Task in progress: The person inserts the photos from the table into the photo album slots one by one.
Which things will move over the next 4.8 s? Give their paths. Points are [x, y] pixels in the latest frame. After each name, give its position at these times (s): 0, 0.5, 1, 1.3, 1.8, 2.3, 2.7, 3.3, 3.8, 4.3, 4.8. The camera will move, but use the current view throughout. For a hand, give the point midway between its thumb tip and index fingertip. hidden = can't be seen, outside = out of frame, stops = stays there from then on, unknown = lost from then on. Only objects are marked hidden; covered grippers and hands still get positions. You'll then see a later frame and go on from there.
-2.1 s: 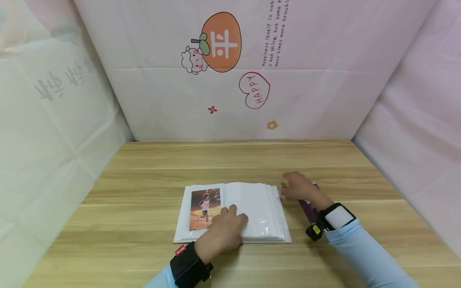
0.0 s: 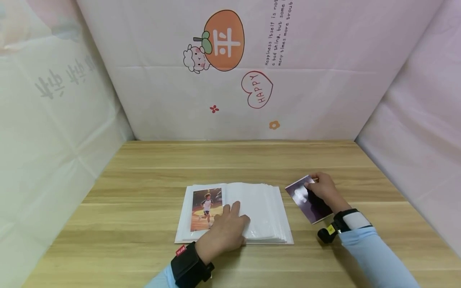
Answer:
dark purple portrait photo: [309, 199] [308, 200] [299, 190] [295, 184] [273, 166] [259, 157] [248, 159] [246, 160] [247, 161] [247, 159] [248, 166]
right hand: [312, 181] [311, 182] [304, 172] [302, 166] [288, 152] [278, 148] [266, 152] stops

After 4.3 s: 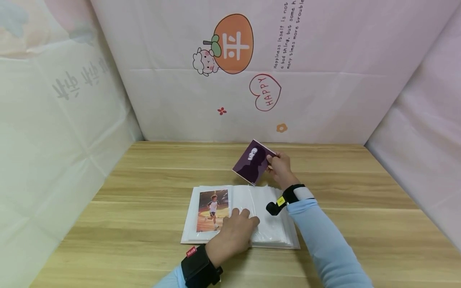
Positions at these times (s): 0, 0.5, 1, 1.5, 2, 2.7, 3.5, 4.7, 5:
dark purple portrait photo: [254, 162] [255, 168] [258, 168] [257, 170] [256, 173] [255, 181] [256, 189] [254, 201] [255, 205]
right hand: [273, 155] [272, 157] [273, 155] [270, 155] [267, 157] [263, 164] [264, 173] [259, 185] [259, 188]

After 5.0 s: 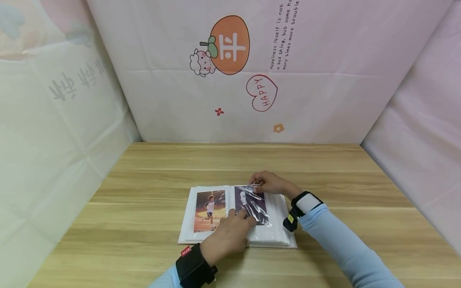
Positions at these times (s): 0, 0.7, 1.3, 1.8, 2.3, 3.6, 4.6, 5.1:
left hand: [255, 234] [255, 233] [255, 234] [256, 234] [256, 234] [244, 206] [214, 192] [209, 191]
right hand: [256, 188] [256, 192] [256, 189] [268, 197] [279, 217] stops

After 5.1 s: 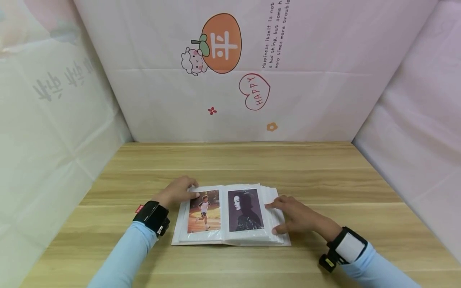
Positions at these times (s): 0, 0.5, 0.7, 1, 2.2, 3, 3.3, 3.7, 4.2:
white photo album: [230, 215] [230, 215] [230, 215] [230, 215] [229, 214] [229, 213] [230, 212] [233, 211] [240, 210]
left hand: [203, 191] [198, 183] [194, 182] [193, 186] [184, 202] [184, 200] [186, 197] [201, 201] [216, 203]

